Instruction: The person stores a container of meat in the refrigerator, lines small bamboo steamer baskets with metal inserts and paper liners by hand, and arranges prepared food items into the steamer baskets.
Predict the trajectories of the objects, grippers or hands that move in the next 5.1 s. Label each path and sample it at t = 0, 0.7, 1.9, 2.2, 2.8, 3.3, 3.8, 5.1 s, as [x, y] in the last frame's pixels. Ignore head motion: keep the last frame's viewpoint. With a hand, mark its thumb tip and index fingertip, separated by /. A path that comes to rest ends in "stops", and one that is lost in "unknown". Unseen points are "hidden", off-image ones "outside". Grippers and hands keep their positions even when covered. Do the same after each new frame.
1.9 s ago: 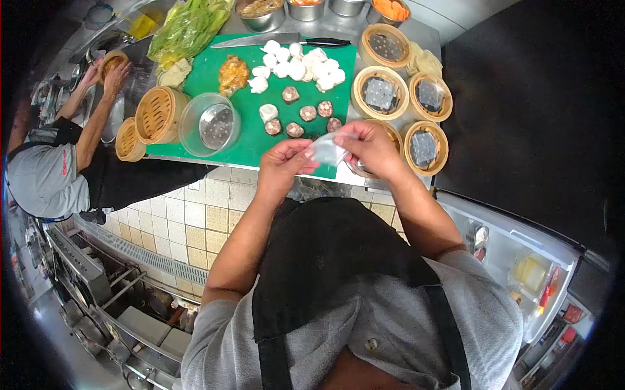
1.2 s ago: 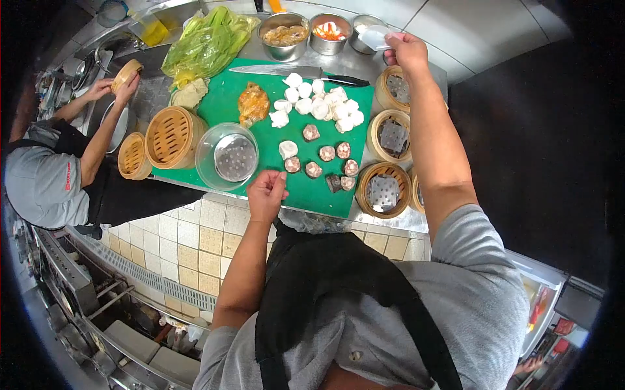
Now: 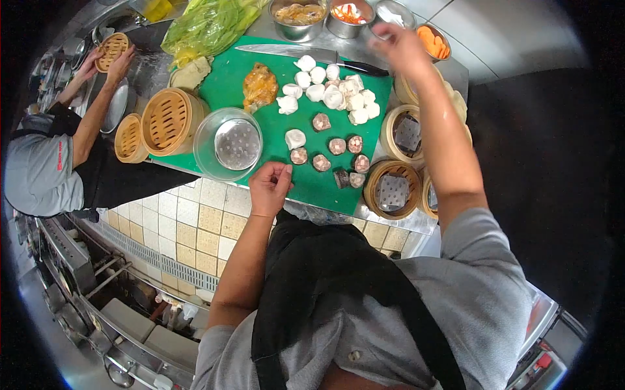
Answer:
white dumpling: hidden [314, 97] [277, 149] stops
cluster of four siu mai dumplings: [358, 99] [358, 99] [370, 110] [377, 105] [332, 168] [345, 173] [352, 169] [348, 198]
left hand: [289, 167]/[287, 173] [290, 166]/[288, 173] [289, 166]/[288, 170] [289, 166]/[287, 166] [312, 152]/[325, 149] [323, 151]/[327, 155] [357, 185]/[349, 163] [358, 211]/[358, 197]
right hand: [372, 45]/[379, 31] [304, 111]/[311, 92] [387, 90]/[361, 93] [391, 90]/[367, 89] [325, 183]/[330, 156] [361, 174]/[357, 149] [369, 183]/[372, 154] [402, 148]/[412, 136]

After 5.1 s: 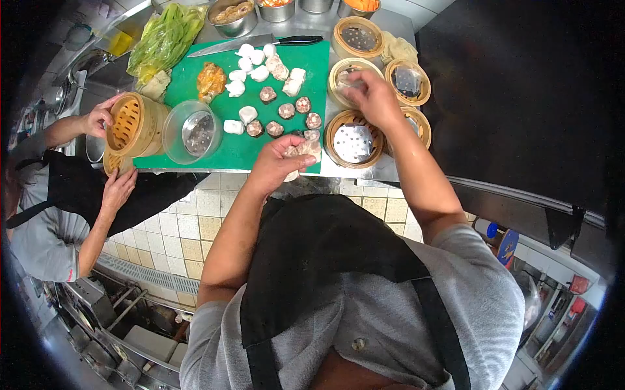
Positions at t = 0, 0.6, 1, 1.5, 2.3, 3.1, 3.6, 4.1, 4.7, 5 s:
cluster of four siu mai dumplings: [303, 151] [360, 85] [387, 72] [407, 93] [355, 74] [348, 99] [350, 79] [356, 82] stops
left hand: [311, 158]/[310, 147] [319, 131]/[320, 122] [330, 98]/[331, 83] [347, 67]/[346, 59] [345, 66]/[338, 62] [340, 102]/[335, 89] [315, 109]/[316, 98] [327, 111]/[326, 95] [289, 96]/[278, 88] [299, 101]/[285, 95]
right hand: [344, 93]/[350, 80] [359, 90]/[361, 75] [385, 76]/[390, 62] [411, 96]/[416, 85] [367, 83]/[372, 73] [356, 101]/[358, 93] [346, 91]/[356, 85] [349, 110]/[354, 96] [306, 73]/[306, 64] [292, 92]/[297, 80]

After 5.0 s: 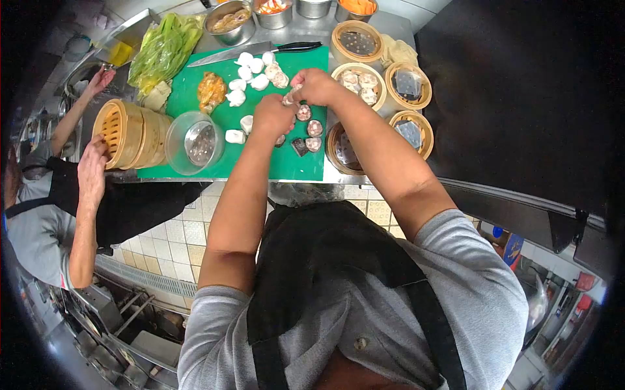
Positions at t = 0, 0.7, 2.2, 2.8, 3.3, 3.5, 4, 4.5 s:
pair of siu mai dumplings: [293, 95] [368, 134] hidden hidden hidden [360, 138] stops
pair of siu mai dumplings: [276, 75] [276, 75] [274, 73] [283, 75] [280, 108] [272, 150] [350, 178] [375, 169]
left hand: [299, 109]/[286, 103] [354, 148]/[353, 129] [254, 164]/[249, 143] [240, 179]/[241, 161] [251, 165]/[242, 139] [267, 165]/[259, 135] [349, 192]/[346, 161] [367, 178]/[360, 159]
right hand: [292, 100]/[297, 87] [378, 138]/[375, 125] [276, 84]/[276, 60] [282, 81]/[284, 63] [278, 116]/[272, 96] [274, 160]/[260, 134] [355, 192]/[354, 172] [395, 178]/[393, 164]

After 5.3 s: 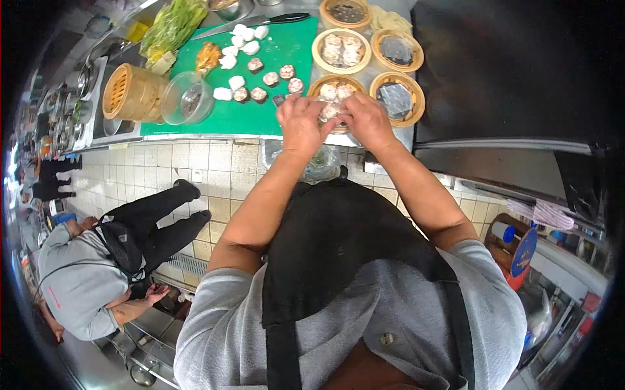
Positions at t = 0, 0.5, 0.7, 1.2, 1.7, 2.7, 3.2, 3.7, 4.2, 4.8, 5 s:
seaweed-wrapped dumpling: [295, 86] [295, 86] [294, 85] [348, 50] [386, 37] [389, 37] stops
seaweed-wrapped dumpling: [278, 100] [278, 100] [278, 100] [278, 106] [263, 98] [391, 39] [394, 49] stops
seaweed-wrapped dumpling: [292, 100] [292, 100] [292, 100] [292, 100] [292, 100] [292, 100] [290, 95] [404, 41] stops
seaweed-wrapped dumpling: [287, 72] [287, 72] [287, 72] [287, 72] [287, 72] [287, 72] [287, 72] [287, 72] [287, 72] [381, 39] [408, 52]
left hand: [333, 121]/[322, 104] [277, 117]/[270, 98] [280, 111]/[277, 91] [282, 113]/[277, 96] [274, 95]/[262, 88] [271, 109]/[265, 97] [283, 116]/[277, 98] [281, 116]/[275, 99] [277, 113]/[273, 98] stops
right hand: [345, 116]/[348, 109] [304, 92]/[299, 83] [289, 89]/[289, 78] [340, 52]/[347, 43] [374, 41]/[379, 36] [390, 49]/[390, 42] [296, 100]/[291, 89] [405, 40]/[411, 40] [342, 43]/[344, 36] [377, 40]/[379, 37] [413, 52]/[412, 50]

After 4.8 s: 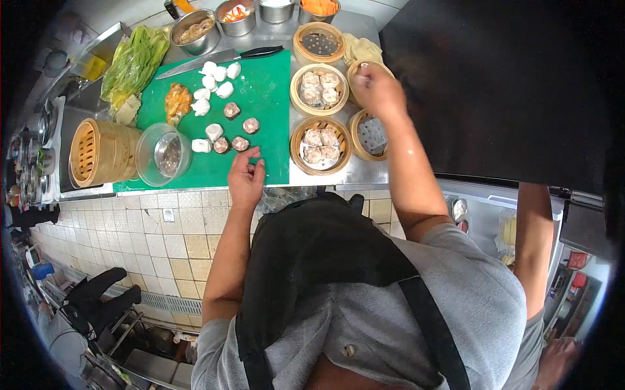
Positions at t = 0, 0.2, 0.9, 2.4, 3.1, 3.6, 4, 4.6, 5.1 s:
seaweed-wrapped dumpling: [363, 78] [384, 85] stops
seaweed-wrapped dumpling: [240, 144] [240, 144] [240, 144] [385, 126] [378, 124] stops
seaweed-wrapped dumpling: [231, 110] [231, 110] [231, 110] [231, 110] [231, 110] [231, 110] [232, 114] [377, 142] [376, 142]
seaweed-wrapped dumpling: [221, 145] [221, 145] [221, 145] [221, 145] [221, 145] [221, 145] [221, 145] [278, 136] [398, 138]
left hand: [260, 162]/[257, 150] [261, 161]/[257, 149] [254, 166]/[247, 151] [383, 134]/[388, 123] [283, 161]/[279, 146] [231, 157]/[217, 144] [234, 153]/[221, 145] [285, 145]/[276, 136] [393, 147]/[398, 135]
right hand: [360, 82]/[360, 76] [390, 86]/[388, 83] [271, 131]/[260, 114] [392, 176]/[397, 173] [381, 133]/[383, 126] [249, 139]/[237, 124] [236, 123]/[232, 116] [374, 150]/[383, 149] [390, 178]/[394, 170]

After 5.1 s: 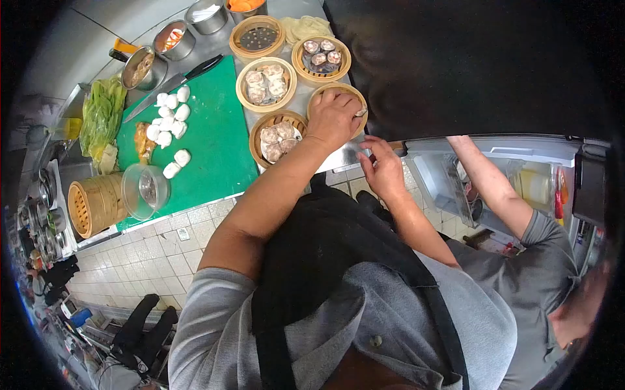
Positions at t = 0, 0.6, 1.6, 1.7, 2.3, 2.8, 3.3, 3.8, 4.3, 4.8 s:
cluster of four siu mai dumplings: [266, 83] [266, 83] [266, 83] [266, 83] [266, 83] [266, 83] [264, 76] [280, 132] [294, 138] [343, 107]
seaweed-wrapped dumpling: [321, 110] [321, 110] [321, 110] [326, 108] [306, 44] stops
seaweed-wrapped dumpling: [335, 103] [335, 103] [335, 103] [342, 102] [321, 38] stops
seaweed-wrapped dumpling: [338, 121] [337, 122] [337, 122] [343, 122] [320, 54] stops
seaweed-wrapped dumpling: [359, 110] [352, 111] [351, 113] [360, 112] [340, 47] stops
small bamboo steamer basket: [338, 108] [338, 108] [338, 115] [342, 115] [323, 50] stops
pale bamboo steamer basket: [267, 84] [267, 84] [267, 84] [267, 84] [267, 84] [266, 84] [262, 81] [278, 134] [293, 140] [340, 109]
darker bamboo steamer basket: [278, 139] [278, 139] [278, 139] [278, 139] [278, 139] [278, 139] [278, 139] [283, 158] [294, 163] [336, 130]
left hand: [357, 121]/[357, 108] [314, 121]/[313, 107] [236, 184]/[229, 172] [243, 183]/[234, 170] [263, 185]/[251, 161] [264, 183]/[252, 159] [245, 113]/[225, 100] [254, 155]/[244, 139] [266, 157]/[261, 139] [314, 121]/[308, 104]
right hand: [361, 155]/[364, 146] [354, 129]/[354, 110] [346, 146]/[346, 137] [350, 146]/[352, 137] [327, 75]/[328, 65] [291, 104]/[287, 89] [282, 100]/[284, 84] [303, 164]/[301, 146] [311, 173]/[312, 156] [348, 146]/[356, 132]

